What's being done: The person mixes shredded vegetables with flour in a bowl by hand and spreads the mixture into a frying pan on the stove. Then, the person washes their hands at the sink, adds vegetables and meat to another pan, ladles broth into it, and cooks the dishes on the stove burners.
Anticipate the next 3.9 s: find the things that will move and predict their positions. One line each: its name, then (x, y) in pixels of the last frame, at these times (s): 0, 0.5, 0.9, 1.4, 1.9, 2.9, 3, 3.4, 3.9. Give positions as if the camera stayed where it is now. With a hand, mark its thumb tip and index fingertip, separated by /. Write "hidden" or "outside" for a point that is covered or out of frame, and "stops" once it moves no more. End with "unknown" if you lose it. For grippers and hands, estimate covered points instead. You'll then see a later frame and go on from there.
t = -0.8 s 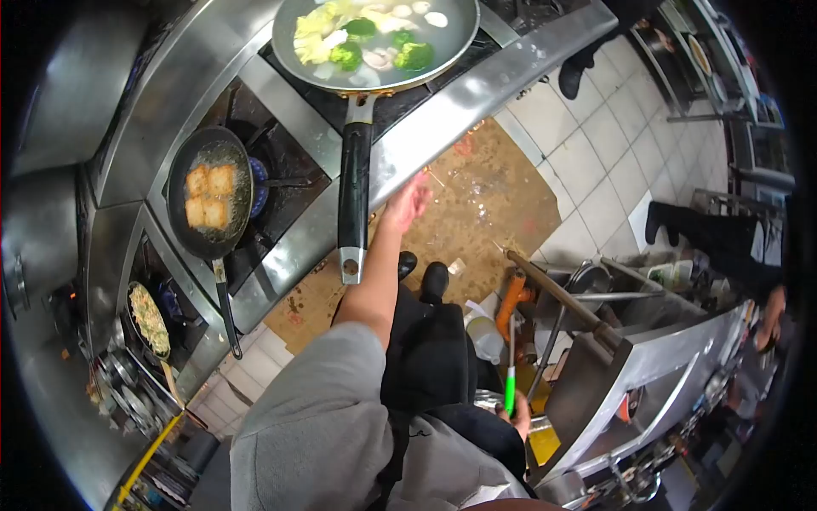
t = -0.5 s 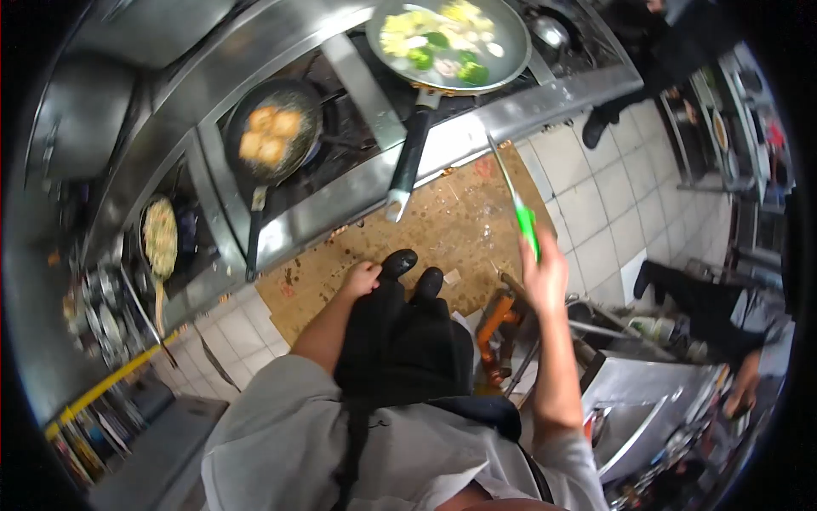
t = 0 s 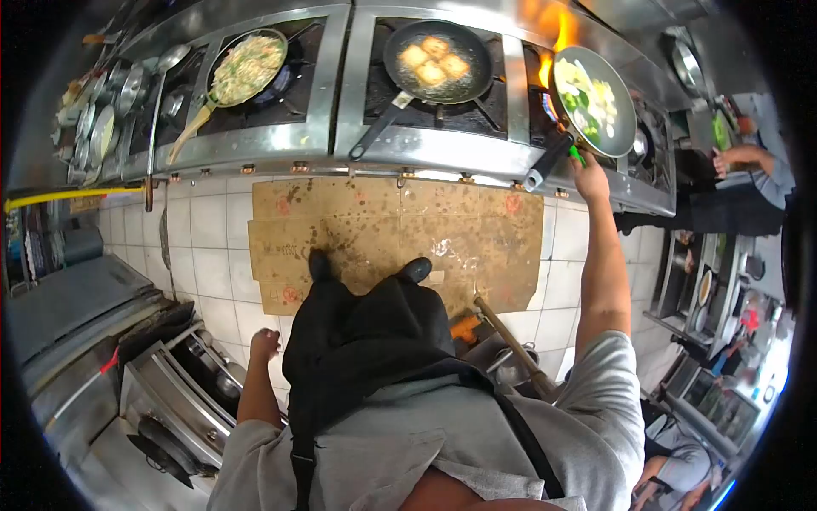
green-handled long lighter: (573, 151) (362, 297) (105, 272) (61, 238) (66, 194) stops
left hand: (276, 326)/(276, 330) (236, 309)/(235, 306) (115, 311)/(108, 299) (59, 245)/(61, 246) (65, 189)/(65, 191) (64, 209)/(61, 206) (81, 227)/(82, 225) (152, 244)/(153, 239) (257, 166)/(263, 162)
right hand: (572, 156)/(581, 152) (348, 317)/(355, 304) (105, 305)/(106, 289) (175, 238)/(184, 237) (214, 255)/(222, 260) (192, 127)/(191, 138) (197, 122)/(197, 134) (209, 124)/(211, 137) (208, 128)/(212, 141)

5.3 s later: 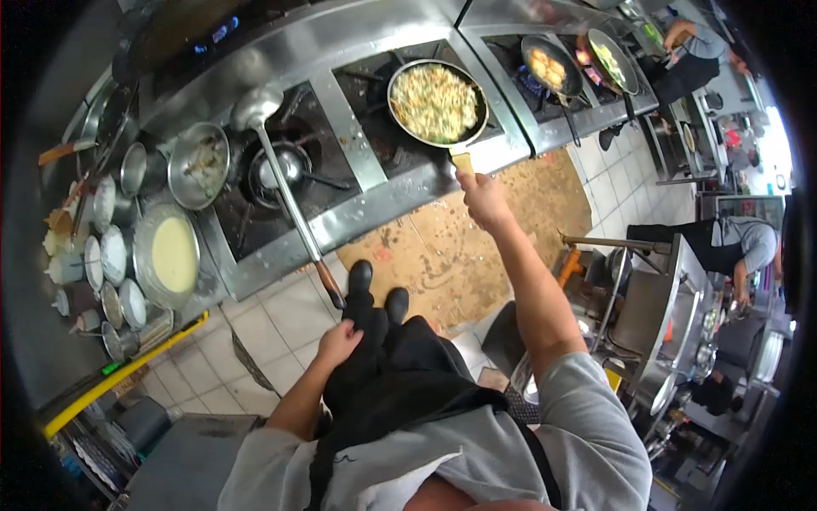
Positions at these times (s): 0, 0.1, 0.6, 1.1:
wooden-handled frying pan with shredded vegetable pancake: (437, 105) (438, 94) (437, 103) (559, 251)
left hand: (362, 327)/(352, 324) (335, 346)/(324, 343) (301, 348)/(296, 343) (316, 350)/(310, 346)
right hand: (457, 164)/(459, 182) (454, 161)/(458, 179) (448, 166)/(450, 182) (545, 329)/(538, 333)

